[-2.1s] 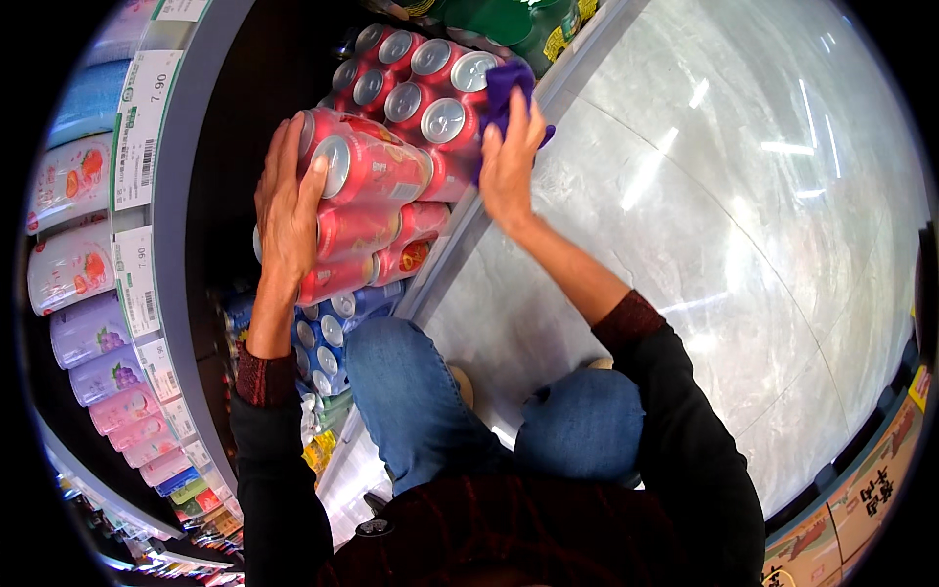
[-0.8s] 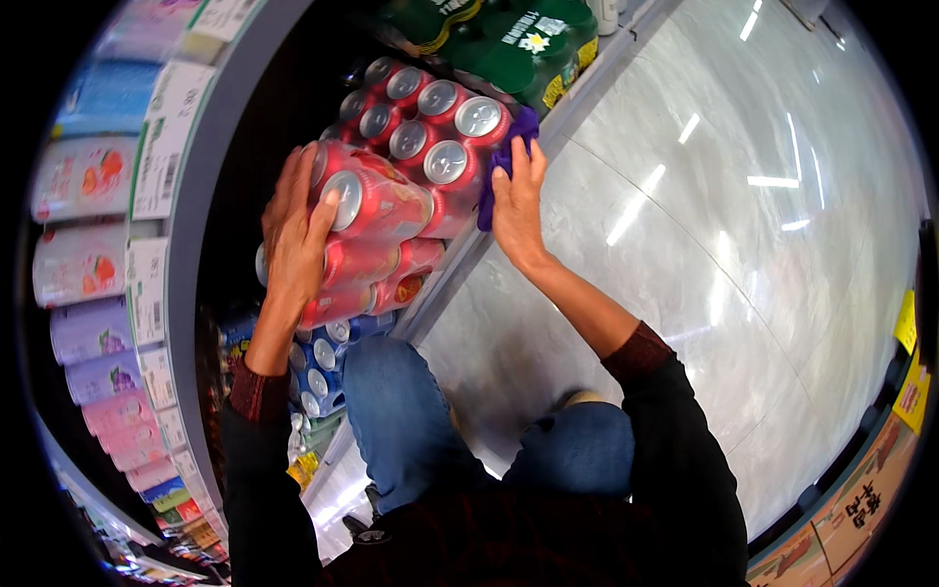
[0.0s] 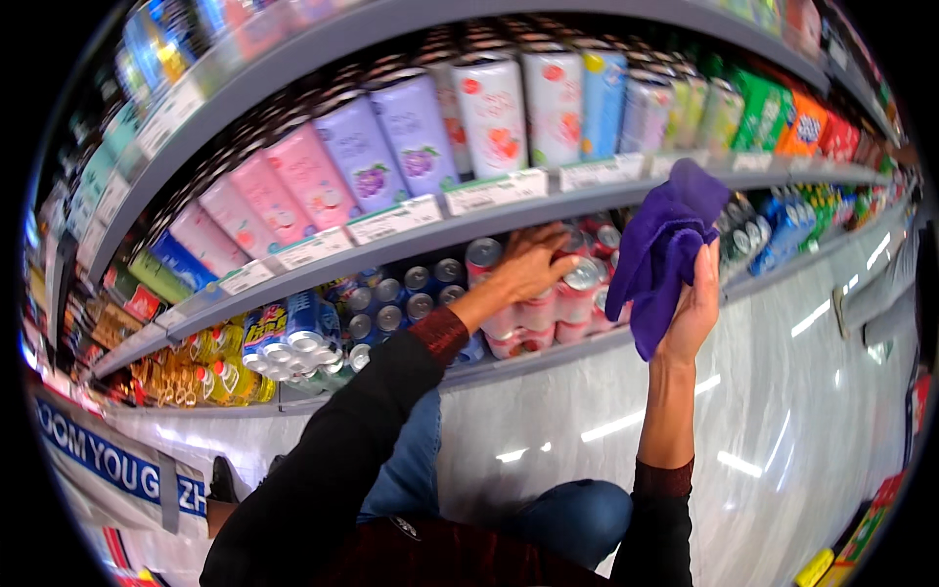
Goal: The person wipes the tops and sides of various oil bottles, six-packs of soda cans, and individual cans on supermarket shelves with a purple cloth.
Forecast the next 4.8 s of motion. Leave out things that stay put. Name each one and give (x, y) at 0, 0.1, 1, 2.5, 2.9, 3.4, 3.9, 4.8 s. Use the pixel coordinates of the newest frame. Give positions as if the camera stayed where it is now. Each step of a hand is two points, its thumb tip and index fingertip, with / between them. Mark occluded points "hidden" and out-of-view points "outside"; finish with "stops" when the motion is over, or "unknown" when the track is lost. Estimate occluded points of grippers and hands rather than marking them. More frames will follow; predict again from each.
purple cloth: (665, 249) (643, 201) (533, 188) (529, 196) (602, 186) (531, 204) (424, 232) (387, 190)
left hand: (572, 262)/(563, 237) (575, 252)/(568, 234) (561, 284)/(565, 265) (527, 307)/(517, 304) (533, 280)/(524, 291) (506, 286)/(511, 288) (303, 168)/(297, 147) (306, 148)/(312, 87)
right hand: (713, 244)/(692, 205) (661, 205)/(680, 164) (490, 246)/(473, 202) (529, 228)/(508, 199) (591, 205)/(586, 184) (502, 227)/(496, 207) (420, 271)/(390, 246) (378, 241)/(350, 216)

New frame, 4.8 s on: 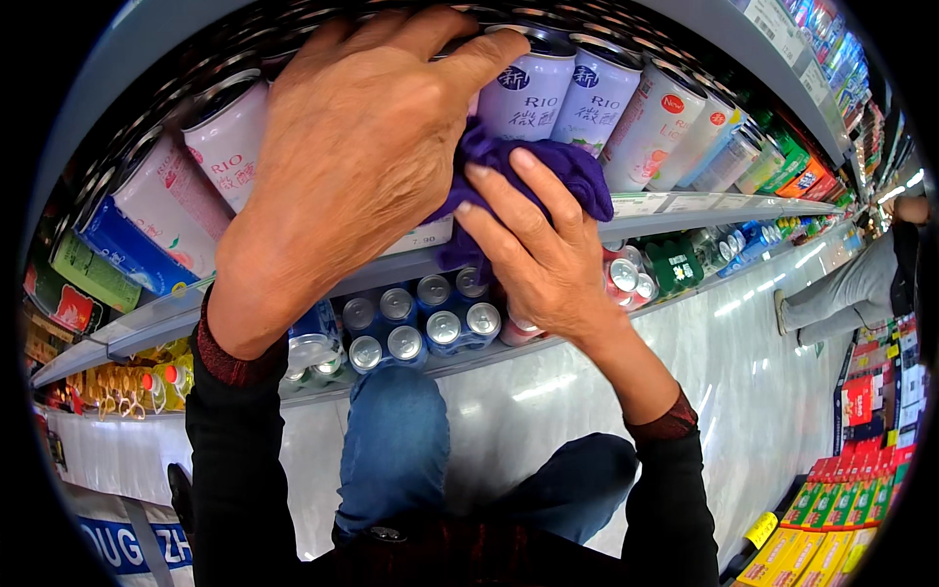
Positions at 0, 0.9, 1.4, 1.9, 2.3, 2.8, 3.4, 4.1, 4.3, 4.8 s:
purple cloth: (528, 179) (709, 207) (552, 186) (731, 218) (675, 157) (672, 163) (627, 222) (806, 309) (809, 323) (805, 315)
short pale lilac RIO can: (729, 161) (729, 161) (729, 161) (729, 161) (729, 161) (729, 161) (729, 161) (706, 147) (715, 152) (773, 193)
left hand: (459, 89)/(513, 6) (570, 92)/(558, 41) (546, 70)/(588, 47) (710, 116)/(701, 84) (685, 103)/(680, 85) (728, 124)/(695, 89) (717, 115)/(694, 85) (703, 127)/(725, 127) (720, 130)/(739, 139) (760, 181)/(799, 185)
right hand: (493, 239)/(466, 201) (763, 188)/(755, 149) (548, 208)/(560, 161) (776, 187)/(762, 160) (655, 152)/(680, 134) (648, 165)/(685, 138) (661, 216)/(650, 174) (849, 286)/(855, 275) (856, 300)/(861, 286) (838, 286)/(836, 267)

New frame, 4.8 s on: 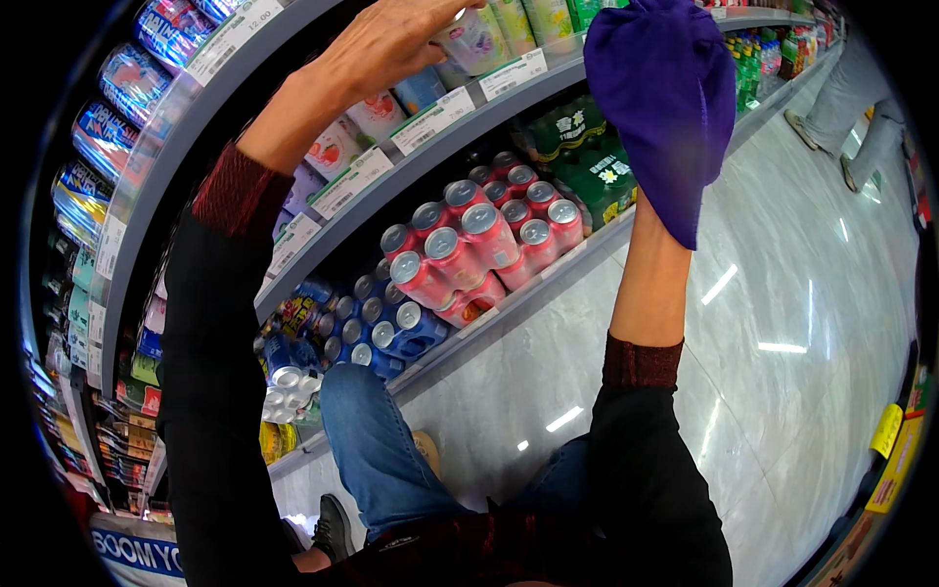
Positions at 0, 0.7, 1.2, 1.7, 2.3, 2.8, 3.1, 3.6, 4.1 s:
purple cloth: (663, 103) (584, 101) (490, 161) (527, 172) (532, 96) (400, 169) (425, 123) (663, 64) (716, 66)
short pale lilac RIO can: (471, 37) (485, 118) (414, 90) (420, 138) (375, 88) (277, 165) (348, 106) (572, 59) (508, 0)
left hand: (445, 46)/outside (516, 57)/(472, 26) (430, 48)/(433, 19) (431, 74)/(450, 28) (378, 68)/(367, 23) (320, 104)/(321, 78) (329, 96)/(362, 75) (559, 84)/(520, 45) (490, 18)/outside
right hand: (660, 22)/(640, 5) (560, 15)/outside (445, 97)/(490, 42) (489, 66)/(500, 64) outside (327, 138)/(381, 46) (378, 181)/(418, 55) outside (760, 8)/outside

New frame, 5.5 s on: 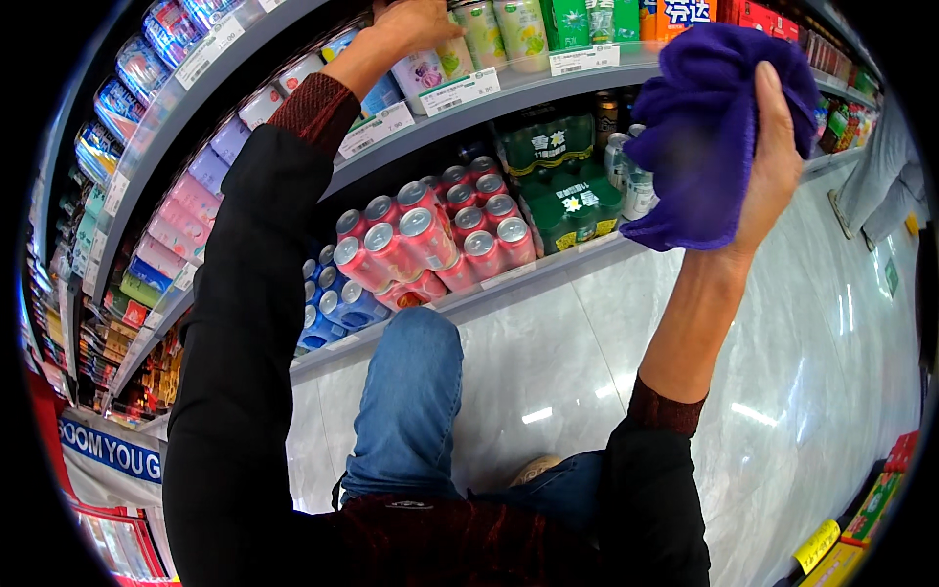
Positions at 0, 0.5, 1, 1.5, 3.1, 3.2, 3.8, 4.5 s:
purple cloth: (712, 132) (676, 125) (630, 115) (573, 116) (570, 175) (574, 178) (595, 159) (549, 164)
short pale lilac RIO can: (418, 70) (395, 69) stops
short light green RIO can: (481, 35) (476, 42) (440, 34) (538, 137) (523, 105) (520, 108) (485, 19) (476, 47)
left hand: (449, 30)/(419, 25) (461, 42)/(454, 11) (455, 25)/outside (522, 59)/(554, 42) (544, 83)/(498, 46) (544, 87)/(498, 49) (514, 22)/outside (489, 55)/(482, 10)
right hand: (770, 82)/(729, 59) (724, 72)/(705, 47) (686, 55)/(661, 43) (568, 29)/(575, 1) (565, 103)/(564, 93) (571, 103)/(566, 95) (592, 102)/(576, 108) (544, 123)/(531, 130)

